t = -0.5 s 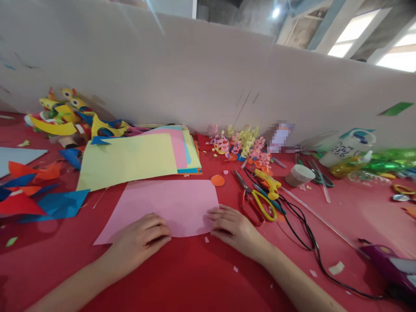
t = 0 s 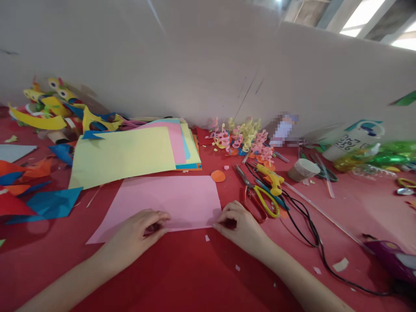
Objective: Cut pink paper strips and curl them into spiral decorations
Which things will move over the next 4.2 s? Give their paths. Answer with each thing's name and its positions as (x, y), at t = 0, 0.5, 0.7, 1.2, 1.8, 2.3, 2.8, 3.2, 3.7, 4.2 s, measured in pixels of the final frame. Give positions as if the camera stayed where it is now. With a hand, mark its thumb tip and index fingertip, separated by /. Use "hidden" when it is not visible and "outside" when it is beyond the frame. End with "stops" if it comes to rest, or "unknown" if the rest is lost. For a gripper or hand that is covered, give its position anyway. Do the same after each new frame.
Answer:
pink paper sheet: (162, 204) (162, 203) (162, 202) (162, 202) (162, 202) (162, 202) (163, 201) (168, 203) (171, 206) (171, 206)
left hand: (166, 225)/(170, 221) (164, 227)/(173, 218) (159, 229)/(186, 230) (162, 230)/(188, 233) (163, 231)/(189, 232) (164, 232)/(188, 232) (162, 232)/(189, 232) (172, 233)/(184, 230) (156, 231)/(160, 230) (156, 233)/(161, 229)
right hand: (216, 223)/(219, 228) (218, 219)/(223, 226) (221, 220)/(221, 220) (227, 218)/(213, 217) (206, 240)/(195, 231) (226, 231)/(215, 232) (233, 218)/(224, 220) (193, 231)/(190, 229) (192, 230)/(188, 230) (195, 234)/(168, 236)

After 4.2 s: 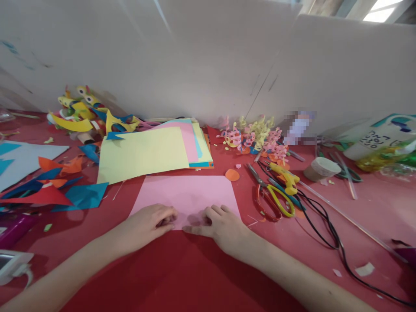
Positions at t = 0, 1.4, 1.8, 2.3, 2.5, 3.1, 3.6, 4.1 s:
left hand: (173, 224)/(177, 222) (166, 231)/(171, 228) (167, 230)/(166, 229) (157, 232)/(157, 230) (153, 233)/(153, 232) (153, 234)/(153, 234) (141, 235)/(148, 231) (142, 236)/(143, 234)
right hand: (209, 228)/(184, 228) (194, 241)/(179, 233) (184, 247)/(173, 235) (178, 251)/(167, 235) (176, 252)/(166, 235) (170, 257)/(158, 235) stops

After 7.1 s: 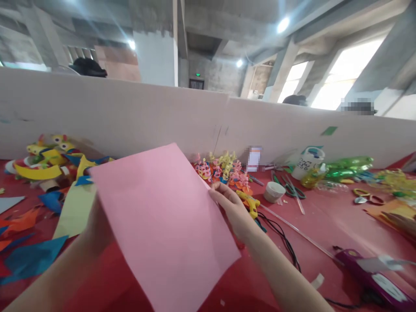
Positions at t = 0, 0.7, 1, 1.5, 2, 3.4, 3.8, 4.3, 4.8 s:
pink paper sheet: (166, 221) (182, 224) (186, 227) (185, 221) (176, 207) (151, 188) (138, 180) (123, 175) (129, 178)
scissors with red and yellow handles: (235, 225) (235, 225) (235, 225) (235, 225) (235, 225) hidden (242, 206) (205, 212) (201, 219)
left hand: (112, 179)/(143, 184) (172, 208)/(175, 203) (172, 206)/(175, 198) (172, 203)/(173, 205) (162, 193)/(163, 197) (140, 185)/(143, 184) (127, 182)/(129, 177) (113, 177)/(114, 175) (119, 180)/(121, 175)
right hand: (210, 191)/(212, 197) (215, 184)/(213, 190) (220, 180)/(218, 184) (222, 178)/(216, 195) (210, 189)/(211, 202) unknown

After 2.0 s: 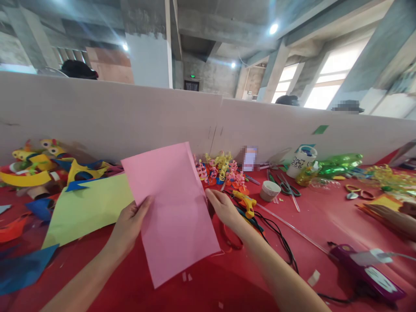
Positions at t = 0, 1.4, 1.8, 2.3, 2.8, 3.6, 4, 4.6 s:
pink paper sheet: (172, 211) (146, 193) (132, 185) (116, 180) (122, 183) stops
scissors with red and yellow handles: (233, 231) hidden (238, 207) (201, 214) (197, 223) stops
left hand: (157, 197)/(158, 201) (134, 189)/(138, 188) (120, 187)/(122, 182) (105, 183)/(107, 180) (112, 185)/(113, 180) stops

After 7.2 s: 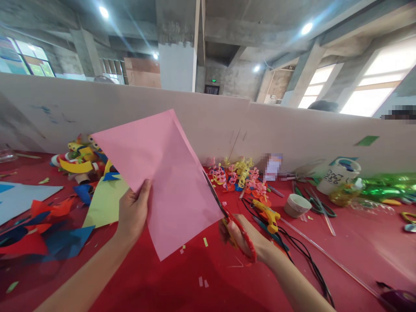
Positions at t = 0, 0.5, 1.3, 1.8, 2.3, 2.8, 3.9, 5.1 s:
pink paper sheet: (164, 179) (164, 179) (170, 183) (171, 183) (171, 184) (176, 188) (181, 197) (185, 196)
left hand: (150, 179)/(153, 176) (151, 179)/(153, 176) (155, 183)/(158, 180) (157, 183)/(159, 181) (158, 183)/(160, 182) (162, 184)/(160, 178) (167, 187)/(166, 179) (170, 190)/(171, 184)
right hand: (226, 222)/(227, 241) (226, 224)/(229, 234) (229, 218)/(229, 243) (226, 220)/(230, 234) (221, 220)/(229, 232) (220, 222)/(233, 232) stops

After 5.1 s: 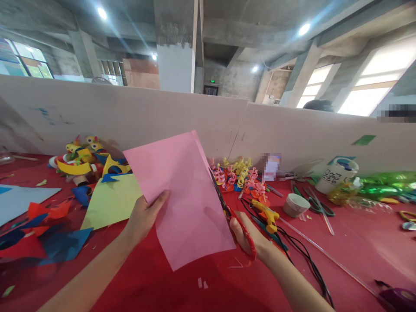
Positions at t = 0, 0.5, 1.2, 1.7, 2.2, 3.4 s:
pink paper sheet: (183, 197) (187, 202) (186, 198) (186, 203) (190, 203) (193, 207)
left hand: (168, 191)/(169, 185) (172, 195)/(174, 190) (172, 196)/(173, 192) (169, 191)/(170, 185) (173, 196)/(176, 191) (174, 196)/(177, 190)

